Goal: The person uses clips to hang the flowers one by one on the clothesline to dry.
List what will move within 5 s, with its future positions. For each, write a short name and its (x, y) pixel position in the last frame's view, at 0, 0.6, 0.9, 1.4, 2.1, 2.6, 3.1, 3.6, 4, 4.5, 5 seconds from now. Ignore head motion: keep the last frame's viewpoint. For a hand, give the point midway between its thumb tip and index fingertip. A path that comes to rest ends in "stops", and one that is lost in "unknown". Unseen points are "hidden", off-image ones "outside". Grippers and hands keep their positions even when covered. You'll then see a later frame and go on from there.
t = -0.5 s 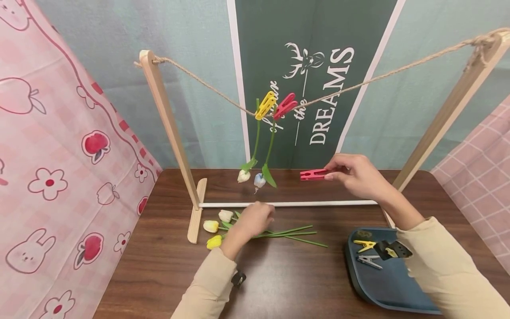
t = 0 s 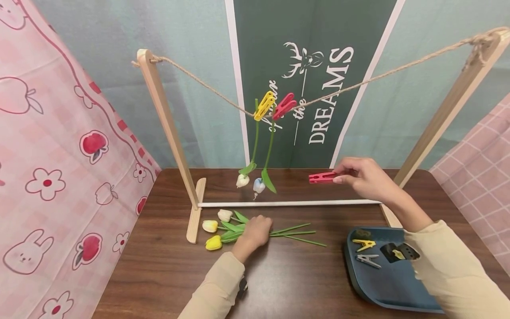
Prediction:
red clothespin: (323, 177) (327, 181) (329, 183) (328, 185) (327, 171) (322, 135) (316, 99) (310, 103) (307, 110) stops
bright yellow tulip: (260, 234) (259, 217) (263, 199) (271, 170) (275, 162) (275, 161) (275, 163) (274, 163) (277, 167) (276, 167) (274, 164)
left hand: (270, 234) (268, 216) (271, 197) (278, 168) (280, 161) stops
right hand: (340, 181) (345, 184) (347, 185) (345, 187) (346, 174) (342, 134) (339, 93) (333, 95) (329, 102) (328, 103) (333, 101)

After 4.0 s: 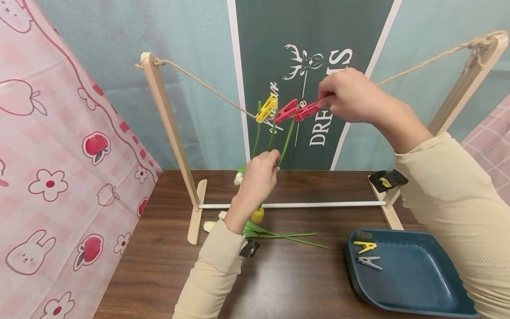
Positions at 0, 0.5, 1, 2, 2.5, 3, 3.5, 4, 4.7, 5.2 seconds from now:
gray clothespin: (369, 262) (369, 262) (369, 262) (369, 262) (369, 262) (369, 262) (369, 262) (373, 261) (369, 226) (330, 197)
bright yellow tulip: (278, 167) (277, 167) (275, 164) (288, 151) stops
left hand: (283, 165) (283, 165) (281, 163) (277, 169) (275, 171) (274, 172) (274, 174) (273, 174) (276, 177) (285, 185)
right hand: (329, 103) (328, 103) (334, 102) (360, 148) (366, 189) (378, 229) (388, 256) (390, 254) (382, 216) (346, 188)

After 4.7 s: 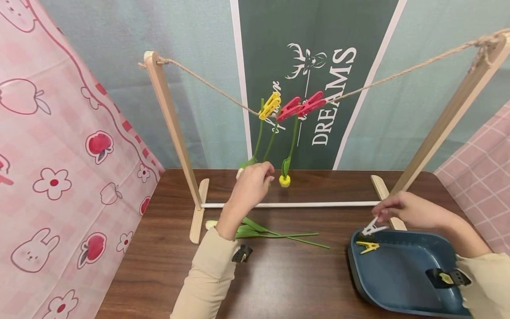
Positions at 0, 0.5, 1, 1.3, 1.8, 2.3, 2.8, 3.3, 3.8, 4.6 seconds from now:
gray clothespin: (373, 227) (333, 197) (309, 191) (308, 191) (306, 187) (305, 185) (308, 183) (320, 180) (325, 184) (329, 187)
left hand: (279, 176) (288, 185) (305, 200) (304, 199) (302, 193) (300, 191) (302, 191) (287, 210) (270, 234) (270, 235)
right hand: (385, 216) (350, 188) (325, 183) (323, 183) (322, 187) (322, 188) (327, 182) (339, 179) (343, 184) (348, 186)

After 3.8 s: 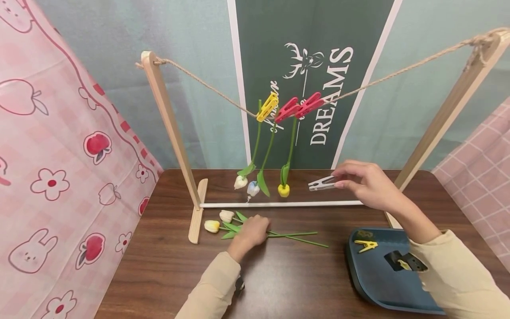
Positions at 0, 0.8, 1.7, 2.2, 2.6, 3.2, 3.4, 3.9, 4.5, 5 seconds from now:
gray clothespin: (322, 183) (327, 186) (337, 189) (337, 190) (338, 187) (344, 162) (346, 145) (349, 110) (342, 85) (337, 96)
cream and yellow tulip: (261, 236) (262, 234) (273, 188) (287, 170) (289, 165) (292, 162) stops
left hand: (269, 234) (268, 235) (278, 191) (293, 170) (297, 163) stops
right hand: (341, 183) (346, 186) (356, 188) (357, 188) (357, 186) (364, 158) (367, 141) (373, 102) (368, 70) (360, 83)

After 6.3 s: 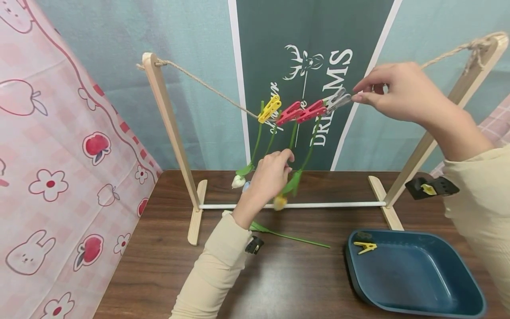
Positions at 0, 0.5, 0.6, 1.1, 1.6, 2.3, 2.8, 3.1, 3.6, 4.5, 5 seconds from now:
yellow clothespin: (365, 247) (365, 247) (365, 247) (365, 247) (365, 247) (365, 247) (364, 239) (364, 240) (371, 225) (329, 183) (308, 175)
left hand: (297, 164) (294, 166) (293, 166) (292, 163) (291, 163) (290, 164) (289, 166) (289, 167) (289, 168) (297, 177) (302, 186)
right hand: (365, 93) (369, 108) (369, 113) (365, 137) (367, 172) (373, 232) (373, 247) (376, 247) (381, 232) (350, 189) (328, 182)

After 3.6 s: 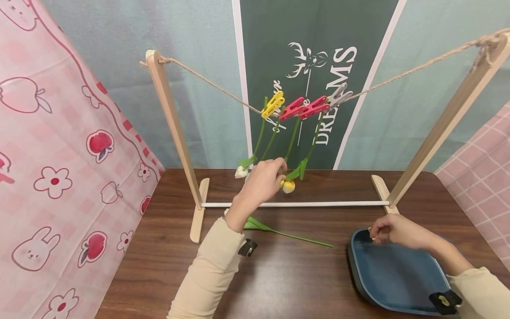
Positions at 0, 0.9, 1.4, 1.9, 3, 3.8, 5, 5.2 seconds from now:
yellow clothespin: (373, 235) (331, 191) (310, 183) (307, 182) (311, 174) (330, 177) (347, 180) (351, 181)
pale pinkish-white tulip: (278, 233) (278, 233) (278, 233) (278, 233) (278, 233) (278, 232) (276, 218) (278, 206)
left hand: (290, 174) (298, 183) (304, 193) (302, 189) (303, 184) (286, 228) (281, 219) (282, 208)
right hand: (383, 242) (352, 198) (330, 190) (326, 184) (329, 173) (350, 175) (368, 179) (372, 180)

